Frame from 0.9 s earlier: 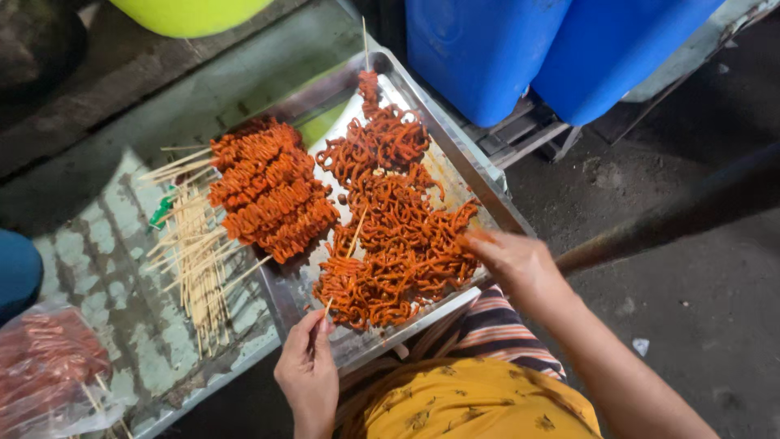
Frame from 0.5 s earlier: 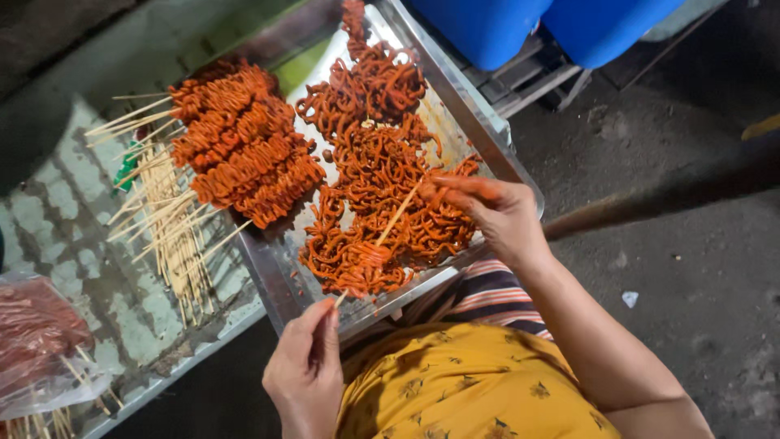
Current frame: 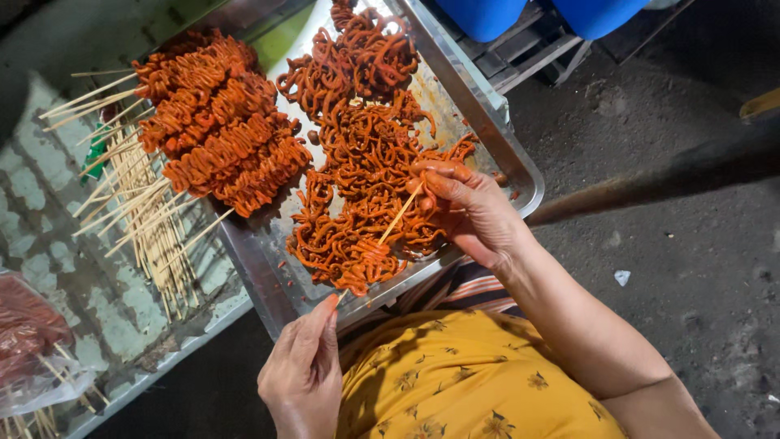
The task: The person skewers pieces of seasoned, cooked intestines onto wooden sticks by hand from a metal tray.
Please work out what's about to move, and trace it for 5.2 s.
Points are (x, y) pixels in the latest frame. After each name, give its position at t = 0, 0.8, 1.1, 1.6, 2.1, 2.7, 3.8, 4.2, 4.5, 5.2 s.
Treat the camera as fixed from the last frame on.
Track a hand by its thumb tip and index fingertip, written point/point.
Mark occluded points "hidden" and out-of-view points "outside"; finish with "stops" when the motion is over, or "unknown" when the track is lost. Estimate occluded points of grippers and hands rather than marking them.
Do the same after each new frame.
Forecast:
wooden skewer partly threaded with intestine: (377, 246) (371, 250) (368, 250) (368, 247) (366, 243) (357, 247) (365, 254) (365, 255) (364, 255) (368, 251)
orange seasoned intestine strand: (425, 190) (422, 196) (418, 194) (419, 199) (408, 199) (417, 192) (413, 201) (415, 201) (413, 201) (412, 207)
left hand: (330, 315)/(325, 299) (318, 323)/(317, 302) (321, 321)/(317, 302) (318, 316)/(313, 299) (322, 309)/(317, 291) (311, 313)/(304, 301) (317, 319)/(311, 305) (320, 319)/(312, 303) (318, 319)/(311, 305) (320, 307)/(316, 293)
right hand: (436, 177)/(424, 169) (432, 182)/(420, 172) (431, 184)/(423, 170) (430, 187)/(424, 180) (417, 192)/(412, 179) (446, 183)/(445, 178) (431, 190)/(422, 180) (431, 186)/(425, 181) (427, 191)/(426, 184) (423, 202)/(421, 195)

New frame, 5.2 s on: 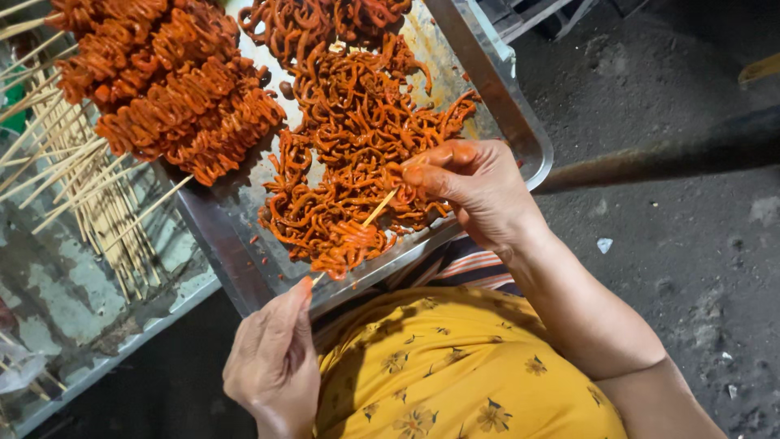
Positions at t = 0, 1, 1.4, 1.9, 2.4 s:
orange seasoned intestine strand: (406, 184) (404, 179) (404, 182) (389, 185) (398, 187)
left hand: (303, 298)/(298, 284) (308, 296)/(301, 286) (306, 303)/(298, 287) (296, 314)/(287, 296) (299, 311)/(292, 298)
right hand: (419, 179)/(415, 170) (440, 153)/(434, 147) (442, 156)/(433, 145) (434, 173)/(416, 157) (437, 162)/(423, 159)

